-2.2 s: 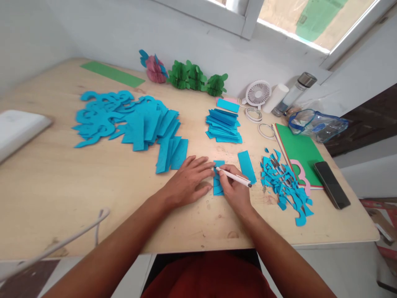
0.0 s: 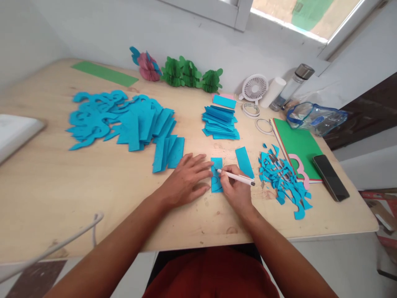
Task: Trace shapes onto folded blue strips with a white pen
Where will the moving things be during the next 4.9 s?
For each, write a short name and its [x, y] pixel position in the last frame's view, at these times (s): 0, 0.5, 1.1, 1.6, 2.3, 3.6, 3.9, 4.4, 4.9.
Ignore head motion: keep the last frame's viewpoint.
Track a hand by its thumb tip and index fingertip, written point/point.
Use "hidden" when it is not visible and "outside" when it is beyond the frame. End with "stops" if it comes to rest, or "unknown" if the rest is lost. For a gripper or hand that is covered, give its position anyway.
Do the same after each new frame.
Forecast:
white pen: [236, 177] [237, 177] [237, 178] [234, 178] [237, 176] [237, 177] [236, 178] [263, 173] [283, 175]
curvy blue paper template: [215, 176] [216, 176] [216, 177] [216, 177] [216, 176] [221, 175] [222, 175] [240, 173] [257, 170]
folded blue paper strip: [216, 175] [216, 175] [216, 175] [216, 175] [216, 175] [219, 180] [221, 181] [223, 181] [225, 178]
left hand: [207, 185]/[213, 178] [206, 185]/[213, 178] [206, 184]/[213, 178] [206, 184]/[213, 178] [207, 184]/[213, 178] [209, 176]/[213, 177] [212, 177]/[214, 177] [216, 179]/[212, 175] [224, 179]/[218, 170]
right hand: [223, 173]/[220, 174] [223, 173]/[221, 175] [223, 173]/[220, 176] [221, 174]/[217, 177] [223, 172]/[220, 174] [231, 169]/[226, 162] [227, 173]/[225, 164] [253, 166]/[252, 159] [272, 162]/[271, 158]

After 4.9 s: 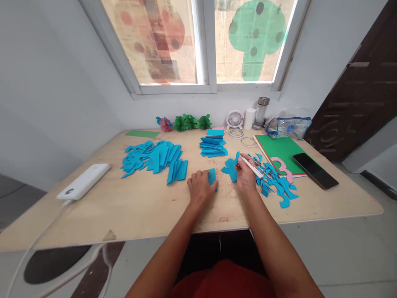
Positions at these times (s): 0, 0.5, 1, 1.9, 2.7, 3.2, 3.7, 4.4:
folded blue paper strip: [212, 178] [205, 174] [162, 165] [165, 172] stops
folded blue paper strip: [231, 171] [231, 171] [231, 171] [231, 169] [231, 169] [229, 168] [204, 169] [205, 190]
left hand: [214, 181]/[210, 177] [196, 178]/[198, 179] [167, 169]/[168, 168] [229, 181]/[229, 177] [228, 178]/[230, 180] [219, 174]/[223, 175] [193, 173]/[194, 175] [205, 179]/[206, 178]

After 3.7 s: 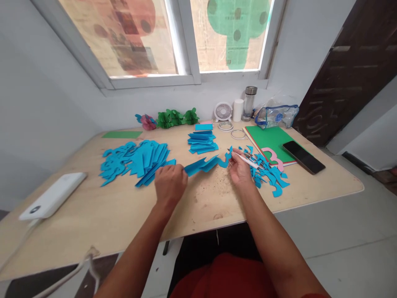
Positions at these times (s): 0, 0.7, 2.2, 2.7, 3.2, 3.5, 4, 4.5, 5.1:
white pen: [246, 160] [244, 159] [244, 160] [245, 160] [246, 160] [245, 160] [226, 164] [218, 174] [218, 174]
curvy blue paper template: [226, 160] [225, 160] [225, 160] [225, 160] [226, 160] [225, 161] [206, 176] [198, 190] [200, 189]
folded blue paper strip: [194, 167] [196, 189] stops
folded blue paper strip: [210, 164] [209, 166] [194, 152] [197, 162] [209, 162] stops
left hand: [182, 173]/[184, 175] [196, 178]/[197, 176] [174, 159]/[176, 158] [184, 168]/[186, 169] [185, 163]/[187, 163] [196, 177]/[196, 175] [194, 202]/[200, 192] [189, 200]/[200, 193] [192, 192]/[195, 189]
right hand: [231, 152]/[234, 152] [229, 153]/[233, 152] [229, 153]/[233, 152] [230, 153]/[233, 152] [230, 152]/[234, 152] [228, 153]/[232, 152] [210, 164]/[212, 160] [201, 178]/[202, 173] [202, 177]/[204, 174]

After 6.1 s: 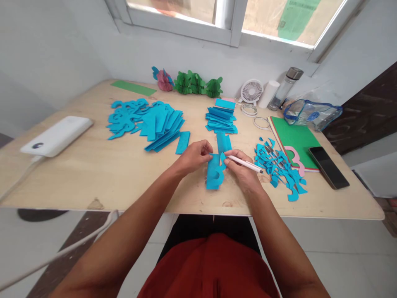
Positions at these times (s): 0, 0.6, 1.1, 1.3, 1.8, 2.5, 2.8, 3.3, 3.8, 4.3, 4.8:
white pen: [244, 163] [245, 164] [227, 183] [224, 184] [232, 188] [228, 191] stops
curvy blue paper template: [218, 175] [221, 177] [219, 184] stops
folded blue paper strip: [213, 171] [218, 182] stops
left hand: [211, 158]/[211, 156] [208, 166]/[212, 163] [208, 186]/[216, 185] [210, 189]/[219, 187] [211, 189]/[218, 189] [209, 191]/[216, 186] [211, 191]/[215, 183] [212, 192]/[216, 183] [211, 192]/[216, 183] [210, 192]/[217, 183] [207, 188]/[217, 185]
right hand: [224, 161]/[225, 156] [224, 163]/[225, 159] [222, 173]/[217, 169] [222, 173]/[216, 169] [227, 180]/[223, 170] [222, 185]/[216, 173] [222, 186]/[217, 174] [222, 185]/[216, 174] [221, 186]/[216, 173] [222, 185]/[216, 173] [227, 184]/[216, 174]

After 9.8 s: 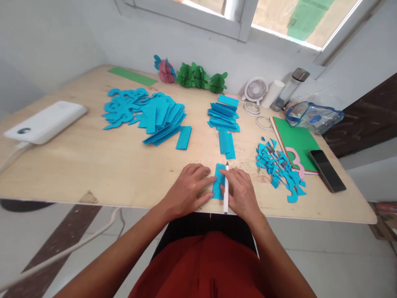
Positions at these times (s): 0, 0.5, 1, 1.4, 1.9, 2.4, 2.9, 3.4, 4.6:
left hand: [211, 192]/[217, 182] [210, 193]/[220, 179] [210, 192]/[219, 179] [211, 193]/[219, 178] [212, 192]/[220, 173] [212, 192]/[220, 173] [212, 192]/[218, 175] stops

